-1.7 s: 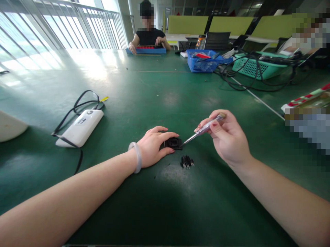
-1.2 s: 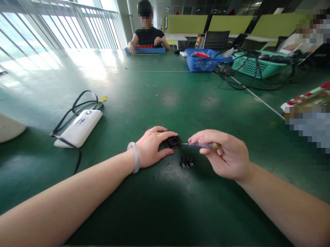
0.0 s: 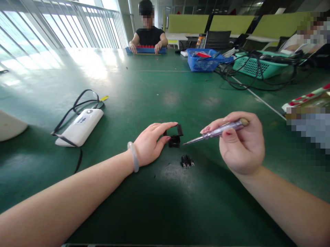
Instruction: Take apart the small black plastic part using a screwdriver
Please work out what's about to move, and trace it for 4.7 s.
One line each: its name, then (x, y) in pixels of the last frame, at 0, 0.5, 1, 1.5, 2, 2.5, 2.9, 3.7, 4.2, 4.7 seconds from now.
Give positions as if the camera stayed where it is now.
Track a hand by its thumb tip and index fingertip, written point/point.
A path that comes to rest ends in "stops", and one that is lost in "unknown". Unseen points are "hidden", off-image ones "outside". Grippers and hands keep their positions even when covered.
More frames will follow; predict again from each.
clear-handled tester screwdriver: (217, 132) (213, 131) (209, 132) (206, 132) stops
flat black plastic frame: (174, 131) (169, 130) (163, 128) (163, 128) (163, 128) (163, 128) (163, 128) (163, 128) (163, 128) (171, 128)
black insert with metal pins: (187, 161) (187, 161) (180, 149) (175, 139) (178, 138) (176, 138) (177, 140) (176, 140) stops
left hand: (167, 135)/(175, 124) (177, 153)/(188, 141) (185, 169)/(188, 168) (174, 137)/(179, 132) (179, 143)/(183, 135) (178, 142)/(182, 134) (176, 144)/(182, 136) (174, 142)/(178, 134) (174, 142)/(179, 133) (167, 134)/(174, 118)
right hand: (225, 129)/(229, 122) (213, 129)/(215, 122) (211, 130)/(213, 122) (209, 130)/(210, 122) (206, 131)/(204, 121) (205, 130)/(203, 124) (207, 129)/(206, 122) stops

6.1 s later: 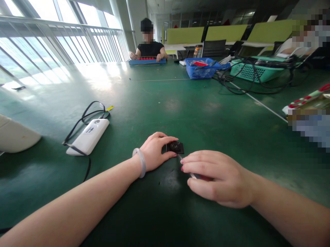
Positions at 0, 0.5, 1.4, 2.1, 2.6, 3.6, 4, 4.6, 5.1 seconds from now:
clear-handled tester screwdriver: (192, 175) (194, 163) (201, 134) (198, 134) (202, 136) (194, 149) (216, 133) (206, 132) (205, 134)
flat black plastic frame: (175, 149) (175, 148) (176, 150) (177, 153) (174, 148) (174, 148) (174, 136) (165, 133) (165, 133)
black insert with metal pins: (176, 145) (175, 144) (176, 145) (177, 148) (177, 166) (177, 166) (177, 166) (177, 166) (175, 142)
left hand: (175, 153)/(177, 140) (175, 153)/(177, 139) (175, 154)/(179, 140) (175, 156)/(180, 143) (174, 151)/(177, 139) (174, 152)/(178, 138) (168, 140)/(174, 128) (184, 179)/(185, 162) (174, 144)/(177, 136)
right hand: (199, 187)/(190, 190) (202, 171)/(194, 178) (209, 123)/(211, 124) (204, 125)/(207, 126) (207, 130)/(207, 128) (196, 151)/(194, 147) (222, 134)/(229, 128) (208, 130)/(210, 123) (206, 130)/(207, 125)

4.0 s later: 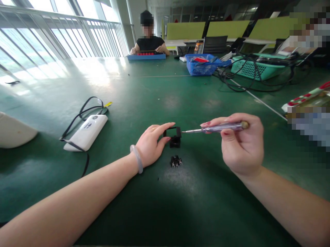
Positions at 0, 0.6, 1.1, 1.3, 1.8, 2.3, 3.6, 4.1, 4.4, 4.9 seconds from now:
clear-handled tester screwdriver: (216, 128) (205, 128) (204, 129) (203, 130) (203, 130) (204, 130) (204, 134) (204, 134) (203, 132) (205, 130)
flat black plastic frame: (173, 132) (164, 129) (164, 129) (164, 129) (164, 129) (166, 131) (173, 146) stops
black insert with metal pins: (176, 161) (176, 161) (174, 138) (175, 140) stops
left hand: (167, 136)/(173, 124) (183, 175)/(183, 157) (173, 140)/(176, 132) (174, 140)/(176, 136) (176, 142)/(178, 139) (165, 134)/(168, 122) (174, 149)/(177, 138) stops
right hand: (221, 130)/(229, 123) (208, 126)/(209, 119) (206, 126)/(206, 121) (205, 127)/(206, 121) (205, 127)/(206, 121) (205, 127)/(205, 121) (209, 134)/(210, 127) (209, 133)/(209, 127) (206, 132)/(206, 127) (210, 127)/(211, 121)

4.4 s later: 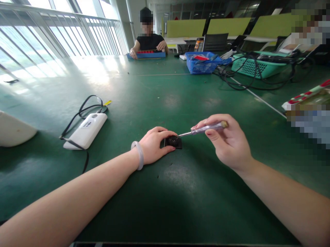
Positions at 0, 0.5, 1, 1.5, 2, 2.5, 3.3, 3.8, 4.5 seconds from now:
clear-handled tester screwdriver: (203, 130) (205, 128) (201, 125) (197, 126) (194, 128) (198, 129) (197, 125) (200, 128) (202, 137)
black insert with metal pins: (173, 140) (173, 140) (173, 140) (173, 141) (173, 140) (173, 140) (173, 133) (179, 134) (179, 134)
left hand: (174, 147)/(177, 136) (173, 147)/(177, 136) (174, 147)/(177, 136) (174, 147)/(177, 136) (174, 147)/(177, 136) (173, 147)/(178, 136) (173, 148)/(175, 127) (173, 147)/(177, 130) (173, 148)/(177, 134)
right hand: (206, 129)/(206, 125) (210, 125)/(211, 119) (207, 118)/(209, 117) (203, 119)/(204, 120) (202, 122)/(203, 122) (205, 119)/(206, 121) (206, 120)/(208, 118) (204, 121)/(204, 119) (204, 138)/(203, 136)

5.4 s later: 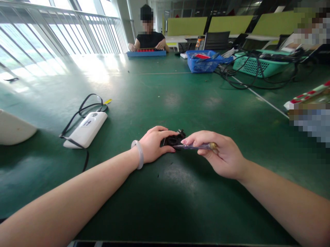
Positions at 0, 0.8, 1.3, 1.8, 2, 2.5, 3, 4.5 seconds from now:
clear-handled tester screwdriver: (195, 146) (204, 127) (199, 127) (193, 133) (197, 129) stops
flat black plastic frame: (172, 143) (164, 131) (165, 133) hidden hidden hidden hidden (174, 145)
black plastic socket housing: (173, 141) (172, 144) (172, 144) (172, 144) (172, 144) (176, 150) (176, 149) (174, 145)
black insert with metal pins: (181, 134) (181, 134) (176, 131) (171, 137) (167, 134) (175, 143) (175, 145) (173, 143)
left hand: (173, 148)/(177, 133) (165, 131)/(169, 122) (163, 136)/(173, 126) (170, 140)/(172, 135) (169, 134)/(170, 132) (177, 145)/(175, 141) (178, 150)/(173, 145) (179, 152)/(181, 139)
right hand: (196, 150)/(192, 147) (206, 125)/(206, 123) (202, 128)/(199, 125) (196, 134)/(191, 131) (200, 131)/(197, 126) unknown

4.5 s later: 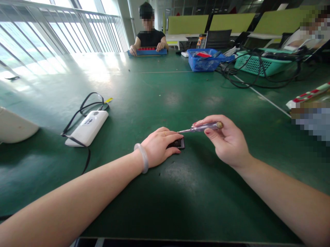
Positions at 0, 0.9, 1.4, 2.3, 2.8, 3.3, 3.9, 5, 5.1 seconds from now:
clear-handled tester screwdriver: (201, 128) (208, 128) (206, 126) (202, 125) (199, 126) (200, 127) (200, 129) (200, 124) (201, 123)
black insert with metal pins: (175, 141) (175, 141) (176, 141) (176, 141) (176, 142) (176, 142) (175, 141) (174, 133) (174, 133)
left hand: (181, 151)/(183, 138) (179, 148)/(176, 138) (178, 148)/(176, 137) (178, 148)/(177, 138) (179, 150)/(177, 140) (179, 150)/(177, 140) (178, 149)/(176, 139) (177, 145)/(173, 133) (177, 145)/(174, 133)
right hand: (204, 128)/(200, 124) (216, 125)/(218, 116) (213, 121)/(211, 114) (210, 115)/(211, 112) (207, 116)/(208, 117) (207, 117)/(209, 117) (206, 116)/(208, 118) (208, 115)/(211, 117) (210, 114)/(213, 116)

